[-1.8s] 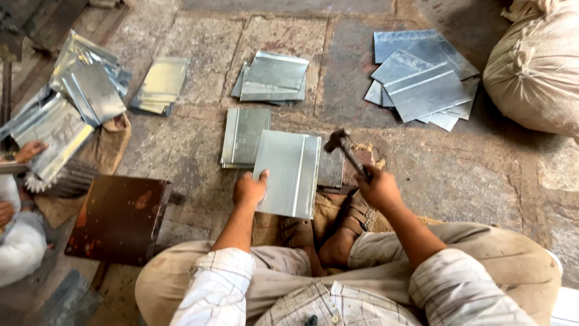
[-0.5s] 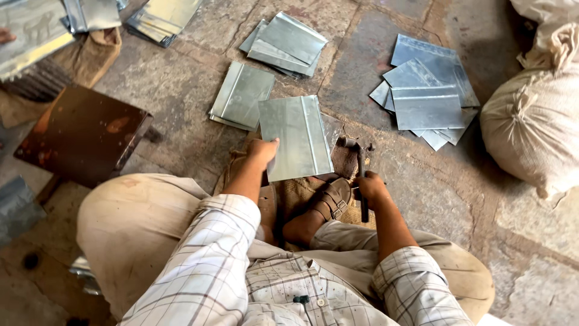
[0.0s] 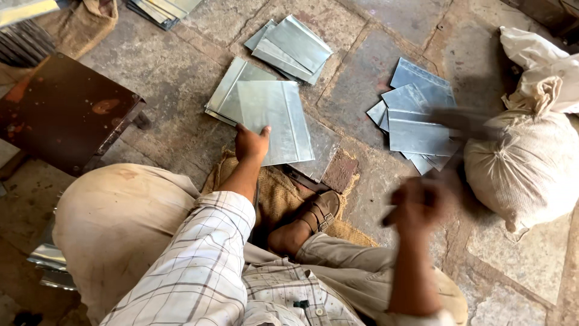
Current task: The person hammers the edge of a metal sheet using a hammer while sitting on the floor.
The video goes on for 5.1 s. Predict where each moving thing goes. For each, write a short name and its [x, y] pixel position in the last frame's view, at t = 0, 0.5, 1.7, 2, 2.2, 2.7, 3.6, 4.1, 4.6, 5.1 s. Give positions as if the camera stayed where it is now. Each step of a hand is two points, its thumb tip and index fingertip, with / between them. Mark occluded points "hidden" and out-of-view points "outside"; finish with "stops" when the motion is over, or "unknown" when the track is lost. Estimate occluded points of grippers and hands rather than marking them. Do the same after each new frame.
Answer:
metal hammer with dark handle: [448, 165] [340, 172] [383, 184] [374, 149] [521, 182] [442, 136] [521, 205] [453, 134] [362, 160] [373, 175]
ridged galvanized metal sheet: [276, 122] [285, 121] [286, 123] [285, 120] [286, 123] [290, 126] [293, 131] [292, 128] [291, 132] [293, 136]
left hand: [268, 128]/[243, 129] [277, 128]/[250, 127] [278, 130]/[250, 128] [278, 128]/[249, 126] [277, 129]/[251, 128] [280, 132]/[254, 128] [281, 134]/[257, 131] [281, 134]/[257, 132] [280, 135]/[254, 130] [280, 139]/[255, 132]
right hand: [400, 184]/[400, 185] [349, 186]/[350, 186] [354, 177]/[354, 173] [368, 174]/[368, 174] [485, 189]/[466, 168] [438, 151]/[428, 151] [425, 183]/[415, 174] [445, 161]/[425, 161] [366, 173]/[363, 181] [356, 185]/[353, 188]

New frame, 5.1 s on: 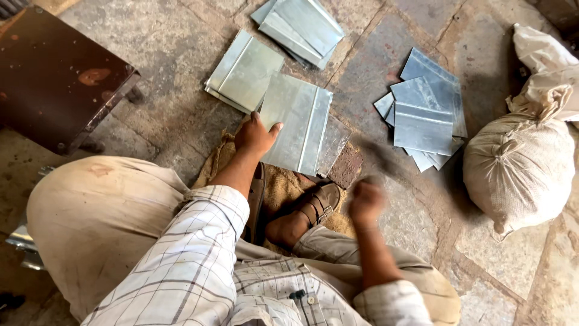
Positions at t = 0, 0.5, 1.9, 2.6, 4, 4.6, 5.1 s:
metal hammer with dark handle: [375, 172] [542, 222] [511, 228] [500, 235] [457, 210] [508, 218] [452, 151]
ridged galvanized metal sheet: [294, 124] [296, 131] [295, 138] [294, 141] [292, 143] [293, 144] [288, 141]
left hand: [281, 126]/[253, 116] [283, 130]/[255, 116] [280, 135]/[254, 116] [279, 139]/[253, 117] [281, 131]/[253, 126] stops
right hand: [356, 181]/[353, 183] [475, 200]/[452, 196] [434, 194]/[423, 195] [448, 221]/[432, 197] [420, 197]/[407, 184] [451, 198]/[440, 189] [436, 172]/[422, 173]

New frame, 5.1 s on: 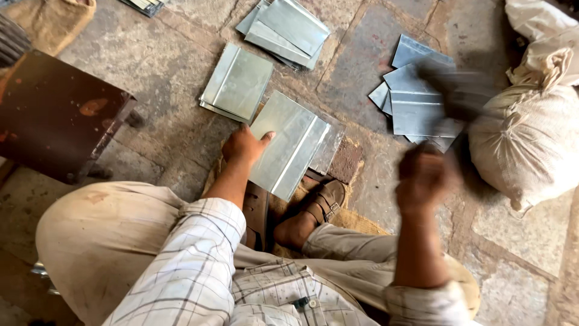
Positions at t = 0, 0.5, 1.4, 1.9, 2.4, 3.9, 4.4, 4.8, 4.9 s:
metal hammer with dark handle: [443, 131] [363, 145] [469, 130] [371, 132] [366, 155] [372, 140] [363, 132] [452, 113] [485, 138]
right hand: [430, 155]/[417, 158] [363, 160]/[362, 166] [449, 154]/[429, 157] [367, 154]/[366, 164] [368, 158]/[364, 165] [371, 158]/[368, 162] [362, 152]/[360, 149] [430, 146]/[419, 144] [449, 160]/[439, 145]

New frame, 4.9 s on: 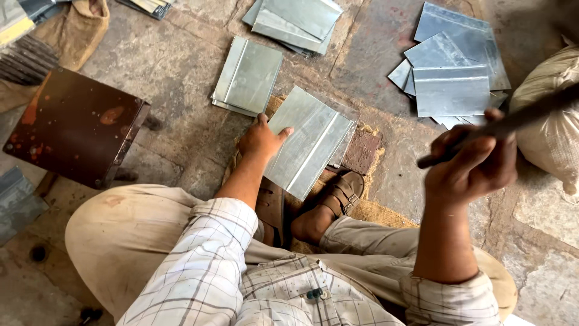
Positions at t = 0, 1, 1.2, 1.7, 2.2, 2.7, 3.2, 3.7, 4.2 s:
metal hammer with dark handle: [520, 118] [360, 133] [424, 100] [367, 130] [446, 131] [564, 131] [391, 118] [355, 142] [564, 151]
ridged galvanized metal sheet: [304, 143] [303, 140] [303, 142] [304, 141] [308, 137] [311, 134] [310, 134] [312, 130] [313, 129]
left hand: [292, 131]/[259, 115] [291, 129]/[261, 117] [290, 129]/[260, 117] [289, 127]/[262, 120] [286, 127]/[269, 127] [288, 123]/[274, 125] [286, 123]/[274, 126] [296, 131]/[271, 122] [295, 129]/[275, 125]
right hand: [475, 146]/[463, 128] [367, 147]/[369, 147] [416, 131]/[416, 129] [369, 149]/[376, 147] [405, 145]/[405, 136] [524, 147]/[525, 124] [395, 145]/[395, 144] [364, 160]/[367, 153] [461, 157]/[455, 160]

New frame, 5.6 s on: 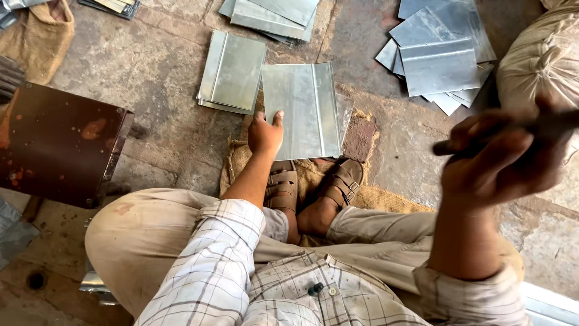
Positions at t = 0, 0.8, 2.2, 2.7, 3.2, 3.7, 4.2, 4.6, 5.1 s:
metal hammer with dark handle: [543, 125] [531, 153] [531, 159] [462, 96] [350, 141] [534, 171] [401, 126] [334, 161] [340, 159]
ridged galvanized metal sheet: [301, 110] [300, 109] [294, 105] [292, 103] stops
left hand: [281, 112]/[264, 117] [278, 112]/[263, 118] [270, 109]/[261, 117] [268, 108]/[261, 117] stops
right hand: [482, 140]/[485, 118] [438, 155]/[433, 147] [476, 159]/[491, 145] [434, 142]/[433, 137] [362, 168]/[366, 158] [358, 157]/[355, 155] [403, 157]/[397, 150] [341, 167]/[342, 174] [347, 165]/[347, 165]

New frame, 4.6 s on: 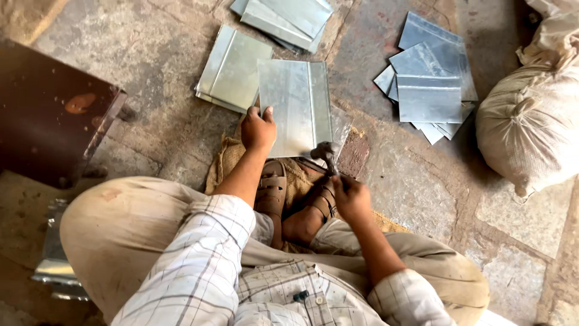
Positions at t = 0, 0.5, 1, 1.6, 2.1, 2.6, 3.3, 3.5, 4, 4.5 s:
metal hammer with dark handle: [332, 168] [340, 167] [372, 169] [356, 159] [540, 144] [348, 119] [371, 108] [429, 96] [364, 129] [499, 121]
ridged galvanized metal sheet: [295, 109] [292, 106] [293, 106] [294, 107] [295, 140] [291, 140] [293, 139] [294, 139] [293, 141] [309, 134]
left hand: [270, 107]/[261, 113] [268, 107]/[260, 114] [269, 107]/[260, 113] [271, 107]/[260, 112] [273, 130]/[256, 124] [277, 131]/[252, 121] [277, 129]/[252, 118] [277, 130]/[253, 120] [278, 124]/[267, 126] [268, 117]/[276, 110]
right hand: [338, 175]/[339, 182] [346, 174]/[345, 173] [362, 173]/[356, 168] [353, 164]/[349, 163] [513, 173]/[499, 161] [353, 128]/[353, 128] [373, 126]/[378, 118] [407, 127]/[407, 110] [362, 138]/[365, 135] [484, 133]/[460, 131]

